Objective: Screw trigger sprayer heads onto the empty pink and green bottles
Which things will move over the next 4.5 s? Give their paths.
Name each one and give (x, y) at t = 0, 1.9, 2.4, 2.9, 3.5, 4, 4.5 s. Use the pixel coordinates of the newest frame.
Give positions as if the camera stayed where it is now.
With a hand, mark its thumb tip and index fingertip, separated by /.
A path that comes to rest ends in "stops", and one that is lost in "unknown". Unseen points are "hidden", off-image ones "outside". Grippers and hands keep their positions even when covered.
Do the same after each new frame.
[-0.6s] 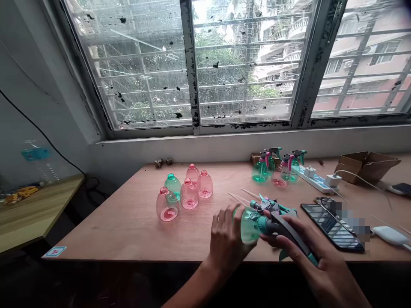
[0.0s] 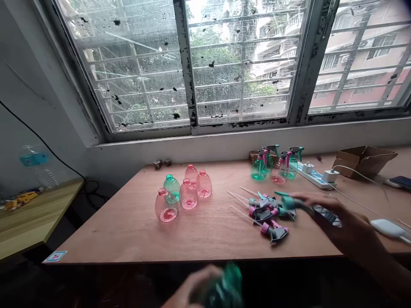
green plastic bottle: (225, 289) (203, 199) stops
green plastic bottle: (259, 170) hidden (182, 219) (176, 205) stops
pink plastic bottle: (279, 175) (279, 175) (279, 175) (276, 172) outside (211, 300) (194, 253)
teal and grey sprayer head: (299, 205) (284, 198) stops
pink and grey sprayer head: (263, 155) hidden (267, 188) (240, 184) stops
pink and grey sprayer head: (286, 158) (286, 158) (286, 158) (281, 157) (279, 305) (252, 263) (325, 216)

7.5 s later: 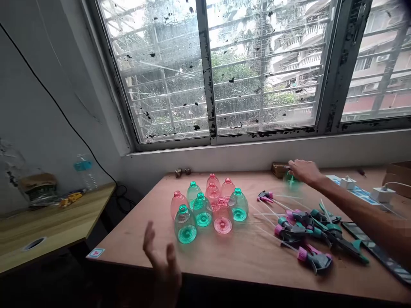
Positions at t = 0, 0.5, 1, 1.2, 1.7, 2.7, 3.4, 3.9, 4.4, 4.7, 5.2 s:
green plastic bottle: (292, 180) (315, 297) outside (213, 253) (208, 227) (208, 227) (208, 227) (210, 226) (234, 232) (236, 233) (240, 235)
teal and grey sprayer head: (297, 168) (318, 194) (403, 302) (343, 215) hidden hidden hidden hidden hidden hidden (298, 206)
pink and grey sprayer head: (315, 259) (315, 259) (315, 259) (315, 259) (315, 259) (315, 259) (315, 259) (306, 258) (305, 249) (305, 244) (304, 234)
left hand: (162, 242)/(143, 230) outside/(311, 264) (220, 296)/(234, 295) (214, 256)/(204, 232) (214, 235)/(214, 215) (247, 253)/(249, 241) (247, 253)/(252, 239) (225, 230)/(205, 214) (240, 242)/(226, 215) (242, 245)/(225, 215) (247, 254)/(229, 218)

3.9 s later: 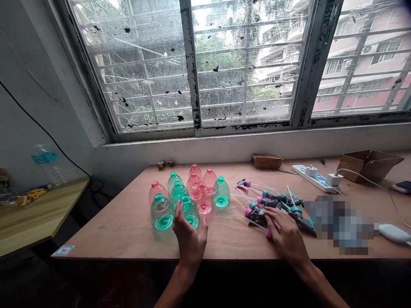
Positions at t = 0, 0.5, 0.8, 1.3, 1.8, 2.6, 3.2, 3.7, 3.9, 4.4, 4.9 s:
green plastic bottle: (188, 214) (212, 218) (214, 218) (217, 220) (218, 221) (221, 222) (227, 227) stops
teal and grey sprayer head: hidden hidden hidden (267, 191) (281, 218) (273, 221) (259, 225) (264, 229) stops
pink and grey sprayer head: (270, 234) (270, 226) (269, 222) (268, 213) stops
left hand: (202, 217)/(182, 203) (217, 226)/(205, 202) (218, 229)/(204, 203) (222, 236)/(208, 205) (214, 233)/(213, 206) (221, 236)/(206, 205) (225, 247)/(215, 213) (226, 252)/(210, 205) (226, 248)/(210, 206) (222, 238)/(209, 206) (223, 239)/(216, 207)
right hand: (267, 219)/(263, 213) (252, 209)/(251, 198) (250, 198)/(251, 191) (262, 190)/(262, 187) (285, 208)/(283, 210) (269, 214)/(270, 212) (248, 225)/(248, 222) (250, 230)/(249, 227) stops

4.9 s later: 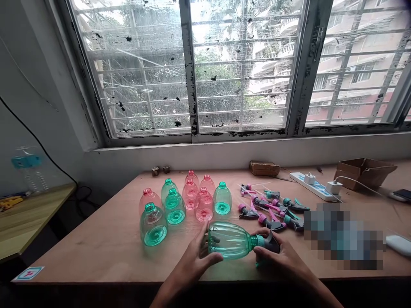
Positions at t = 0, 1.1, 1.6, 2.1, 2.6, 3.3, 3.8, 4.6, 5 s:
left hand: (223, 256)/(214, 218) (224, 265)/(209, 215) (226, 272)/(206, 214) (227, 270)/(205, 214) (229, 273)/(209, 216) (225, 266)/(213, 219) (223, 265)/(211, 219) (226, 266)/(213, 219) (226, 263)/(217, 221)
right hand: (253, 247)/(253, 238) (254, 246)/(251, 238) (253, 247)/(252, 238) (254, 247)/(251, 238) (253, 248)/(250, 241) (253, 246)/(251, 239) (255, 243)/(254, 241) (257, 242)/(256, 237) (258, 239)/(256, 237)

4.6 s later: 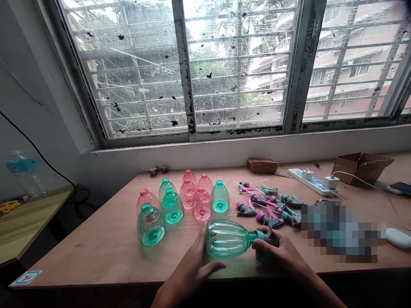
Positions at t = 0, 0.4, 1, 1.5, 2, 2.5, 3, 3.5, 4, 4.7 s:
left hand: (223, 264)/(210, 218) (223, 261)/(214, 220) (224, 266)/(210, 218) (225, 272)/(208, 217) (223, 263)/(209, 219) (223, 265)/(210, 217) (222, 262)/(210, 217) (224, 273)/(207, 216) (224, 273)/(207, 217) (221, 258)/(207, 214)

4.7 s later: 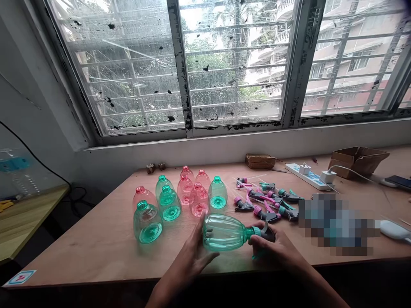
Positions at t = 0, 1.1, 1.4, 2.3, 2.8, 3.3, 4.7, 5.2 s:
left hand: (217, 254)/(204, 211) (218, 260)/(208, 217) (219, 263)/(205, 215) (220, 266)/(206, 214) (220, 263)/(208, 215) (217, 262)/(203, 213) (217, 261)/(202, 213) (219, 265)/(204, 214)

